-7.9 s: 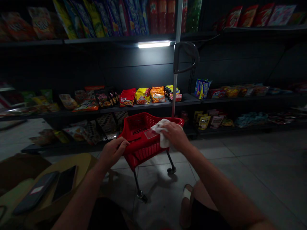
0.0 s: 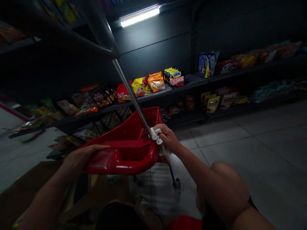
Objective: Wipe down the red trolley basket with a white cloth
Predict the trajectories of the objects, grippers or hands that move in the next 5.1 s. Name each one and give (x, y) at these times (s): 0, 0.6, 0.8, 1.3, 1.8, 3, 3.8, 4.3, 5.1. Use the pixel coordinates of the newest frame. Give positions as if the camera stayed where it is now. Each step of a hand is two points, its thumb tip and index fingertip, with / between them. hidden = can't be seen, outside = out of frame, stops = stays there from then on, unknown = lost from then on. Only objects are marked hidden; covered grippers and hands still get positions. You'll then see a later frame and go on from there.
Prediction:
red shopping trolley: (134, 142) (139, 136) (141, 140) (142, 137) (142, 135) (137, 141) (134, 142) (131, 144) (136, 143)
white cloth: (157, 137) (140, 150) (157, 135) (159, 134) (153, 144) (157, 138) (168, 132) (169, 128) (171, 124)
left hand: (92, 146)/(106, 147) (133, 149)/(131, 150) (127, 149)/(126, 154) (117, 129)/(125, 129) (129, 135)/(118, 124) (115, 142)/(101, 132) (112, 143)/(100, 133) (104, 145)/(96, 136) (134, 149)/(138, 140)
right hand: (160, 137)/(154, 136) (142, 148)/(138, 143) (154, 133)/(152, 134) (159, 136)/(158, 130) (146, 157)/(140, 153) (154, 146)/(149, 140) (168, 134)/(167, 128) (172, 133)/(166, 129) (173, 128)/(167, 125)

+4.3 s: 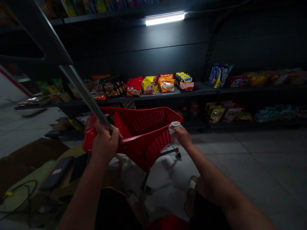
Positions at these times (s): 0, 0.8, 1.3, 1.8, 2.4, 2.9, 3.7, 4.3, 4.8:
red shopping trolley: (141, 134) (145, 133) (147, 132) (152, 131) (154, 132) (158, 133) (158, 132) (161, 133) (162, 132)
white cloth: (174, 128) (176, 124) (168, 130) (153, 151) (152, 167) (156, 176) (167, 142) (193, 138) (186, 143)
left hand: (117, 129)/(111, 119) (142, 139)/(147, 132) (146, 139)/(144, 141) (153, 139)/(148, 141) (154, 136)/(148, 139) (156, 137)/(150, 140) (157, 137)/(151, 140) stops
right hand: (176, 132)/(171, 128) (177, 128)/(173, 125) (165, 143)/(163, 133) (145, 163)/(144, 158) (149, 175)/(145, 172) (159, 167)/(159, 165) (166, 147)/(166, 140) (187, 139)/(192, 135) (184, 144)/(190, 140)

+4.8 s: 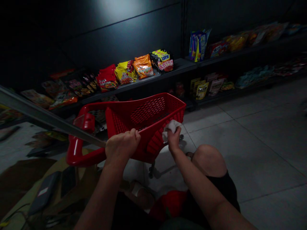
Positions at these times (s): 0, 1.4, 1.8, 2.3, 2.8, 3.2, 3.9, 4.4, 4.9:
red shopping trolley: (138, 125) (137, 127) (135, 127) (134, 126) (133, 127) (131, 130) (129, 132) (118, 130) (115, 134)
white cloth: (171, 128) (170, 133) (166, 139) (160, 146) (149, 155) (144, 129) (156, 126) (156, 141) (166, 127)
left hand: (134, 133)/(131, 137) (132, 135)/(128, 140) (133, 135)/(129, 139) (131, 135)/(128, 139) (131, 134)/(127, 139) (130, 139)/(126, 143) (114, 140)/(114, 144) (143, 137)/(139, 143) (136, 143)/(134, 149)
right hand: (169, 129)/(174, 124) (166, 138)/(169, 133) unknown

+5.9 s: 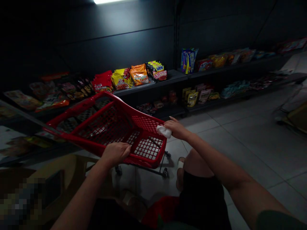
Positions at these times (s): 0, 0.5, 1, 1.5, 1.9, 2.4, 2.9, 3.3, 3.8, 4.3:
red shopping trolley: (121, 132) (120, 130) (119, 129) (118, 129) (118, 128) (118, 128) (118, 127) (119, 127) (121, 130) (127, 129)
white cloth: (164, 131) (169, 129) (165, 143) (163, 149) (165, 146) (167, 141) (156, 160) (167, 145) (171, 141) (175, 135)
left hand: (129, 146)/(126, 152) (147, 151)/(143, 157) (146, 150)/(142, 155) (147, 147)/(143, 152) (148, 146)/(144, 152) (149, 144)/(144, 150) (149, 142)/(144, 148) (150, 148)/(146, 154) (151, 151)/(147, 157) (146, 155)/(141, 160)
right hand: (168, 130)/(162, 129) (171, 137)/(169, 130) (164, 149)/(165, 141) (162, 151)/(163, 145) (162, 152)/(163, 146) (165, 144)/(166, 141) (156, 157)/(160, 153) (166, 145)/(167, 141) (170, 144)/(170, 141) (172, 137)/(172, 135)

